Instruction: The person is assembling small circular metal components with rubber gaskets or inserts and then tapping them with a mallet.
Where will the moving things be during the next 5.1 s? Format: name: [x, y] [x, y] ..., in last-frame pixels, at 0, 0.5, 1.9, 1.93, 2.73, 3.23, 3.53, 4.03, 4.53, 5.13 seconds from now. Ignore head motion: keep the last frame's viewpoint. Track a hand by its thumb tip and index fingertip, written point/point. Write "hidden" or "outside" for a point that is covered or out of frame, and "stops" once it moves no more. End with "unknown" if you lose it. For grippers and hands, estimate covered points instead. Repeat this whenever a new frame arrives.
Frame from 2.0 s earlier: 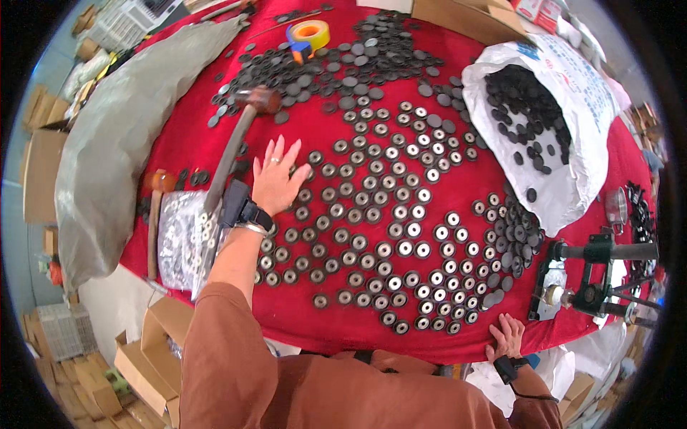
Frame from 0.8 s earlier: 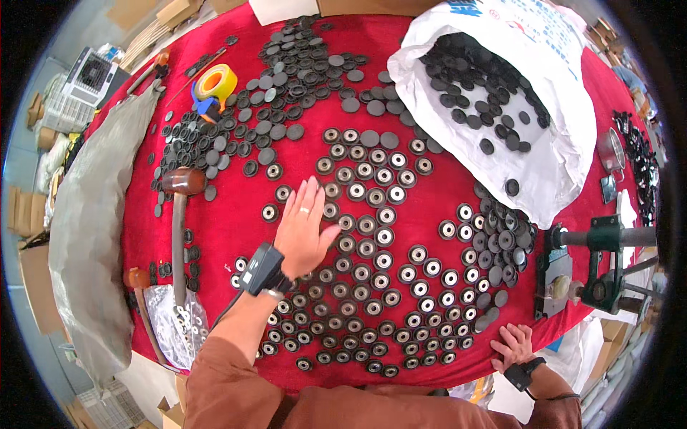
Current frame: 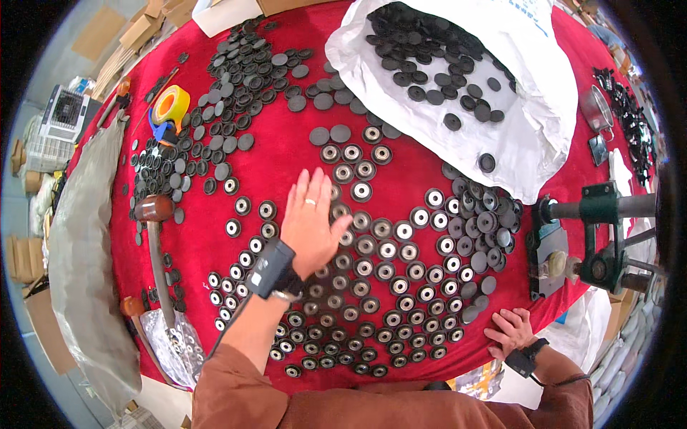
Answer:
black round cap: hidden hidden hidden hidden [475, 288] [488, 284] [490, 300] [493, 306] stops
black round cap: hidden hidden hidden hidden hidden hidden hidden hidden [472, 298] [486, 280]
metal discs with black rims: [360, 273] [365, 275] [348, 282] [350, 282] [354, 296] stops
left hand: [344, 217]/[325, 177] [395, 187]/[383, 148] [274, 214]/[252, 189] [278, 219]/[257, 192] [364, 324]/[361, 296] [326, 370]/[300, 356] [298, 363]/[271, 352] stops
right hand: [492, 351]/[488, 335] [491, 351]/[487, 335] [496, 343]/[492, 327] [496, 343]/[492, 327] [485, 338]/[485, 323] [485, 296]/[493, 278] [488, 309]/[493, 292] [478, 258]/[481, 240] [477, 295]/[465, 285] [486, 293]/[476, 278]

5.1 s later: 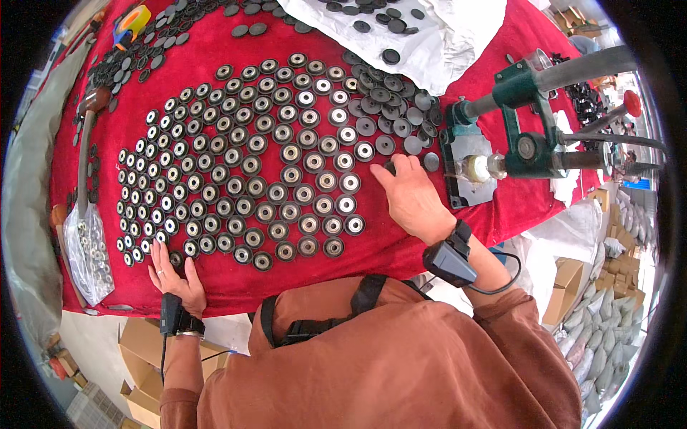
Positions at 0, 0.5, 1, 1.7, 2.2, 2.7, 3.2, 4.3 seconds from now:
black round cap: [391, 168] [364, 150] stops
black round cap: hidden hidden hidden hidden hidden [400, 155] [372, 177] hidden
right hand: [394, 189]/[380, 166] [369, 159]/[368, 138] [363, 166]/[366, 151] [371, 165]/[370, 152] [375, 182]/[364, 154] [399, 163]/[404, 150] [378, 186]/[372, 171] [350, 215]/[351, 178]

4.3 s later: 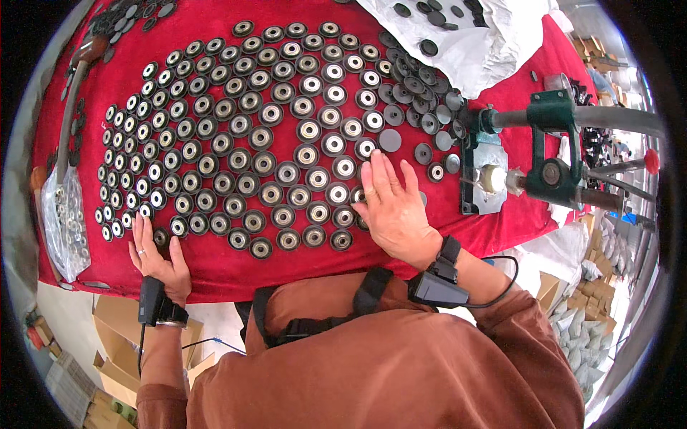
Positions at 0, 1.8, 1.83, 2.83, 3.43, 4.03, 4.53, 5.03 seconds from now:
black round cap: hidden hidden hidden [418, 139] [362, 220] hidden hidden [408, 166]
right hand: [359, 206]/[366, 167] [421, 191]/[433, 168] [419, 192]/[432, 169] [415, 146]/[424, 139] [375, 247]/[366, 221] [371, 253]/[358, 222] [360, 234]/[360, 216] [405, 217]/[418, 199]

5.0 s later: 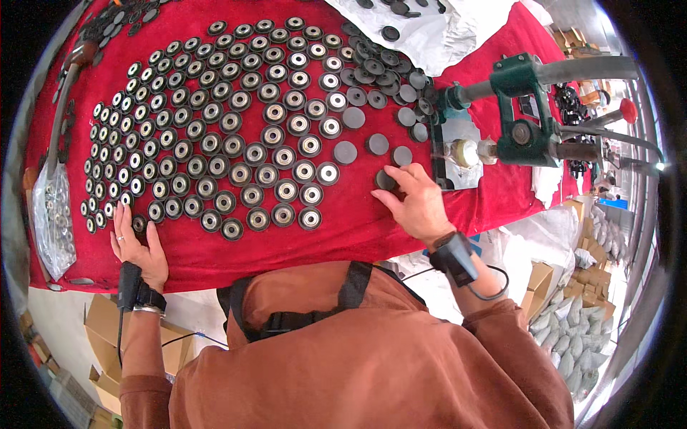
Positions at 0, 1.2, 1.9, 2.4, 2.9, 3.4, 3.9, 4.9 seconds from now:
black round cap: [385, 179] [329, 170] hidden hidden hidden hidden hidden hidden
black round cap: hidden hidden hidden hidden hidden hidden [379, 117] [331, 130]
right hand: [379, 196]/[392, 177] [334, 189]/[330, 172] [323, 183]/[323, 151] [360, 165]/[369, 125] [395, 167]/[394, 145] [378, 104]/[380, 94] [381, 116]/[384, 103] [346, 157]/[338, 126]

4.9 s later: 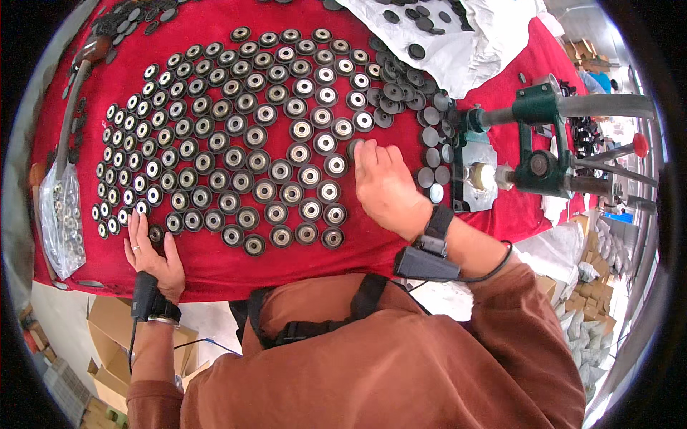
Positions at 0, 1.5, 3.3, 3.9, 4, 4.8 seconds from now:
black round cap: hidden [394, 154] [375, 136] [392, 155] hidden hidden
black round cap: hidden [386, 109] [386, 109] [383, 113] [372, 118] hidden
right hand: [369, 177]/[363, 146] [391, 150]/[398, 140] [378, 158]/[377, 145] [373, 118]/[386, 119] [364, 122]/[374, 117] [352, 155]/[345, 118]

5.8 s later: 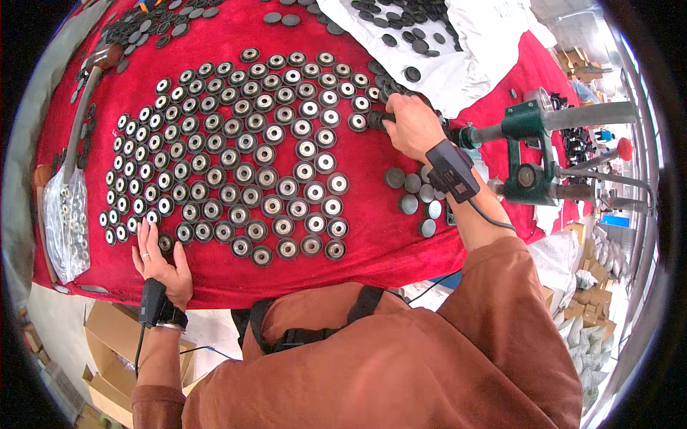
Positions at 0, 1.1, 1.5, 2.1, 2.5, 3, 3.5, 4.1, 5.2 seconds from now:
black round cap: hidden hidden hidden [379, 104] [357, 104] hidden hidden hidden hidden
right hand: [388, 120]/[391, 112] [361, 153]/[356, 119] [371, 184]/[369, 158] [368, 108]/[377, 102] [360, 121]/[362, 97] [358, 119]/[357, 93] [381, 110]/[388, 97] [383, 136]/[394, 130] [356, 125]/[356, 117]

